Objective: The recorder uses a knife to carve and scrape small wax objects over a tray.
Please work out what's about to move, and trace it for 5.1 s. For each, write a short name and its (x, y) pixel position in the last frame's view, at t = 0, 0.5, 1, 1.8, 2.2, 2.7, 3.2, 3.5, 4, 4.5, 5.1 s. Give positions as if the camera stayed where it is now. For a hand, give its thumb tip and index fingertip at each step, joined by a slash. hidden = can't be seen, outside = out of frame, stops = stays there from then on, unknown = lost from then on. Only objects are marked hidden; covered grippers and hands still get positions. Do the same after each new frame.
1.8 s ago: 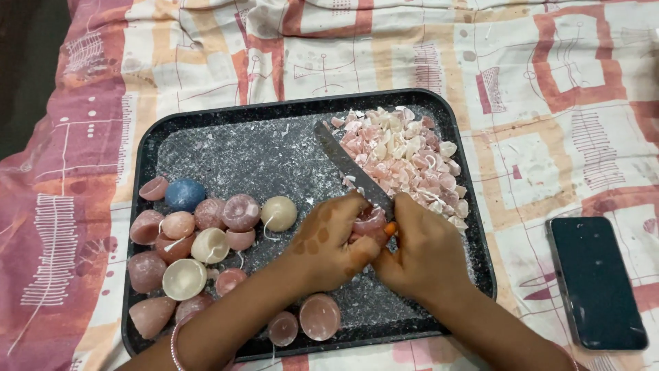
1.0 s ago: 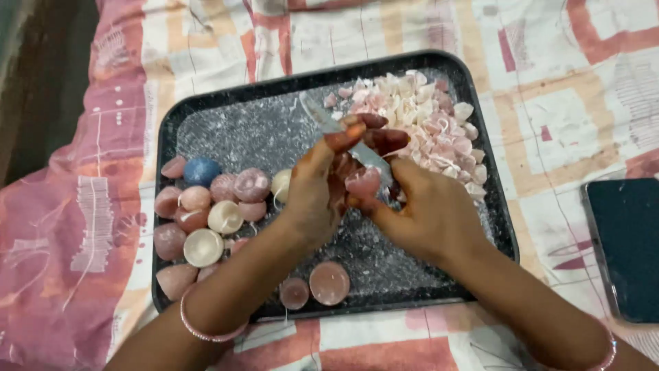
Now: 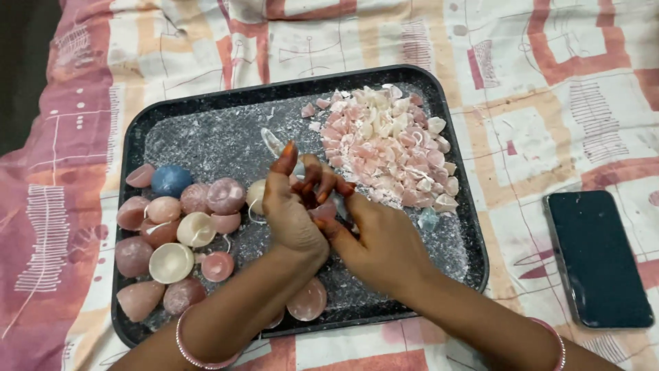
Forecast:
kitchen knife: (335, 201) (333, 200) (394, 149) (380, 151) (341, 212) (376, 153) (396, 137) (378, 144) (358, 164) (335, 183) (346, 186)
pink wax candle: (323, 210) (313, 213) hidden hidden (309, 236) stops
small pink wax chunk: hidden (326, 192) hidden hidden (252, 148) (313, 157) (330, 162) (327, 166) (323, 174) stops
left hand: (280, 155)/(303, 185) (286, 159)/(318, 167) (343, 184)/(340, 176) (340, 183)/(329, 177) (261, 146)/(242, 124) (329, 147)/(305, 124) (336, 169)/(325, 153) (335, 176)/(324, 158) (318, 175)/(309, 167) (278, 145)/(285, 140) (356, 55)/(317, 33)
right hand: (317, 222)/(338, 223) (349, 182)/(350, 235) (415, 139)/(393, 193) (398, 152)/(398, 180) (336, 238)/(349, 217) (392, 161)/(369, 171) (402, 153)/(396, 134) (387, 162)/(383, 130) (365, 194)/(364, 152) (360, 221)/(340, 173) (361, 221)/(374, 210)

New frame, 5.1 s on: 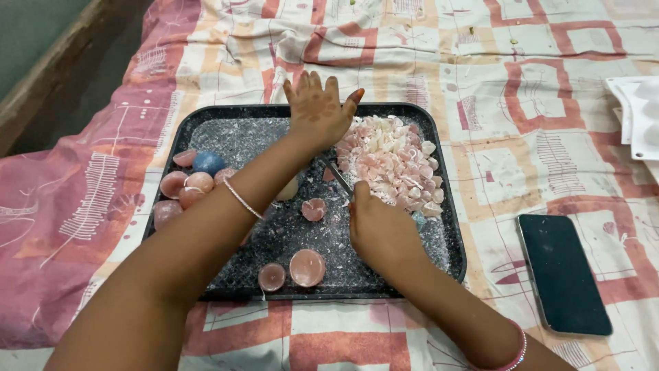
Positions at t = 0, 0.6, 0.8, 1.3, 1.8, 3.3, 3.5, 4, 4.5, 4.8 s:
kitchen knife: (343, 183) (340, 181) (343, 183) (341, 178) (340, 176) (337, 182) (334, 181) (330, 180) stops
left hand: (361, 92)/(335, 77) (358, 107)/(316, 96) (359, 107)/(317, 94) (367, 103)/(320, 93) (360, 93)/(321, 97) (346, 91)/(319, 106) (349, 93)/(319, 105) (348, 94)/(321, 113) (352, 95)/(321, 104) (341, 85)/(315, 103)
right hand: (352, 205)/(363, 200) (351, 206)/(363, 202) (350, 207)/(363, 203) (355, 209)/(357, 200) (347, 203)/(357, 197) (342, 205)/(354, 201) (347, 217)/(352, 204) (351, 218)/(348, 204) (345, 217)/(345, 204) (335, 204)/(348, 199)

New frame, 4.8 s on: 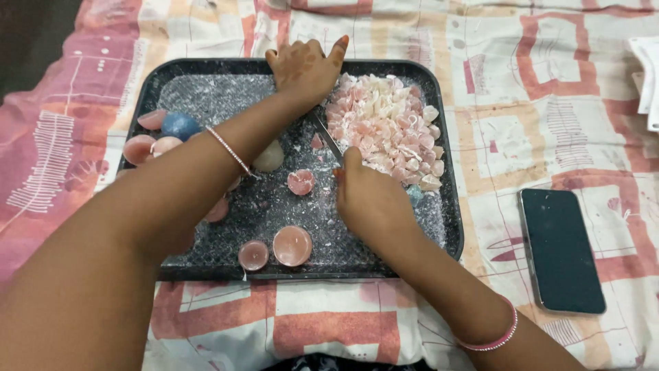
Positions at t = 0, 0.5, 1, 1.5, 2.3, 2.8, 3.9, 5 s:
kitchen knife: (334, 146) (361, 134) (372, 119) (358, 124) (358, 130) (357, 132) (353, 139) (348, 140)
pink wax candle: (301, 182) (301, 182) (305, 177) (307, 168) (311, 155) (323, 143) (307, 152) (311, 140)
left hand: (348, 37)/(318, 60) (327, 90)/(311, 85) (310, 178)/(314, 162) (328, 155)/(325, 135) (336, 178)/(319, 166) (321, 158)/(345, 126) (320, 175)/(319, 136) (306, 151)/(326, 126)
right hand: (341, 176)/(355, 171) (365, 157)/(378, 158) (369, 141)/(383, 153) (356, 147)/(368, 147) (355, 149)/(365, 152) (354, 152)/(361, 148) (350, 157)/(361, 153) (345, 158)/(352, 172)

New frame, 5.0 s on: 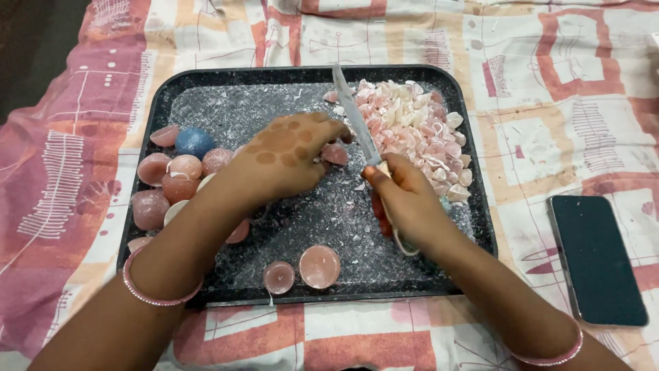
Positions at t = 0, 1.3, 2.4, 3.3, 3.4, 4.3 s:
kitchen knife: (370, 150) (360, 162) (365, 156) (355, 160) (360, 162) (360, 165)
left hand: (325, 163)/(345, 136) (338, 165)/(334, 135) (344, 159)/(327, 140) (340, 165)/(328, 141) (340, 163)/(327, 143) (345, 166)/(322, 155)
right hand: (367, 169)/(373, 183) (363, 190)/(368, 145) (368, 184)/(373, 144) (363, 192)/(360, 141) (364, 192)/(363, 146) (366, 195)/(376, 184)

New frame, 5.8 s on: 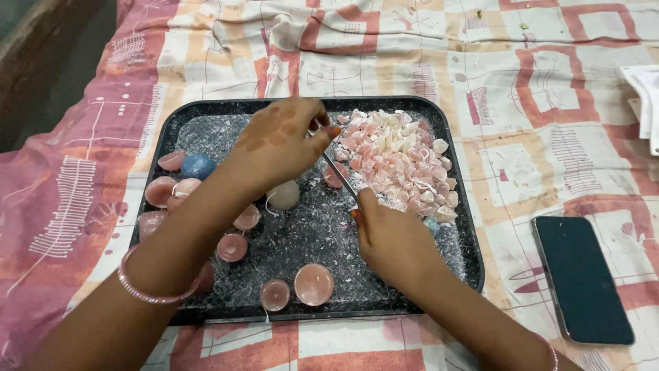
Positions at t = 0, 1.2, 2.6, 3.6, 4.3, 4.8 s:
kitchen knife: (348, 187) (349, 193) (335, 210) (354, 198) stops
pink wax candle fragment: hidden hidden (296, 215) hidden (327, 183) (329, 176)
cream dome candle with wick: (283, 194) (283, 194) (283, 194) (307, 214) (283, 243) (283, 243)
left hand: (338, 138)/(323, 130) (379, 115)/(334, 108) (374, 131)/(337, 117) (311, 230)/(309, 195) (329, 182)/(330, 159) (331, 183)/(325, 165)
right hand: (355, 215)/(367, 208) (356, 215)/(370, 216) (357, 239)/(357, 232) (361, 220)/(375, 218) (360, 213)/(374, 216) (359, 219)/(374, 218)

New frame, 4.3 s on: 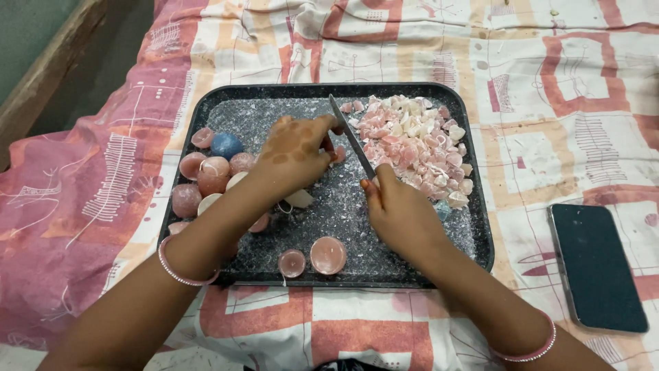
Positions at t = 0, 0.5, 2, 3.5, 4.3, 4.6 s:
kitchen knife: (366, 165) (364, 169) (362, 171) (358, 174) stops
pink wax candle fragment: (338, 155) (340, 148) (344, 158) (351, 160) hidden hidden
left hand: (338, 153)/(340, 131) (340, 154)/(335, 137) (347, 162)/(332, 144) (394, 95)/(345, 77) (395, 104)/(343, 77) (391, 97)/(346, 84)
right hand: (366, 182)/(380, 185) (366, 188)/(381, 188) (365, 191)/(379, 193) (368, 199)/(378, 200) (365, 198)/(374, 199) (364, 193)/(379, 198)

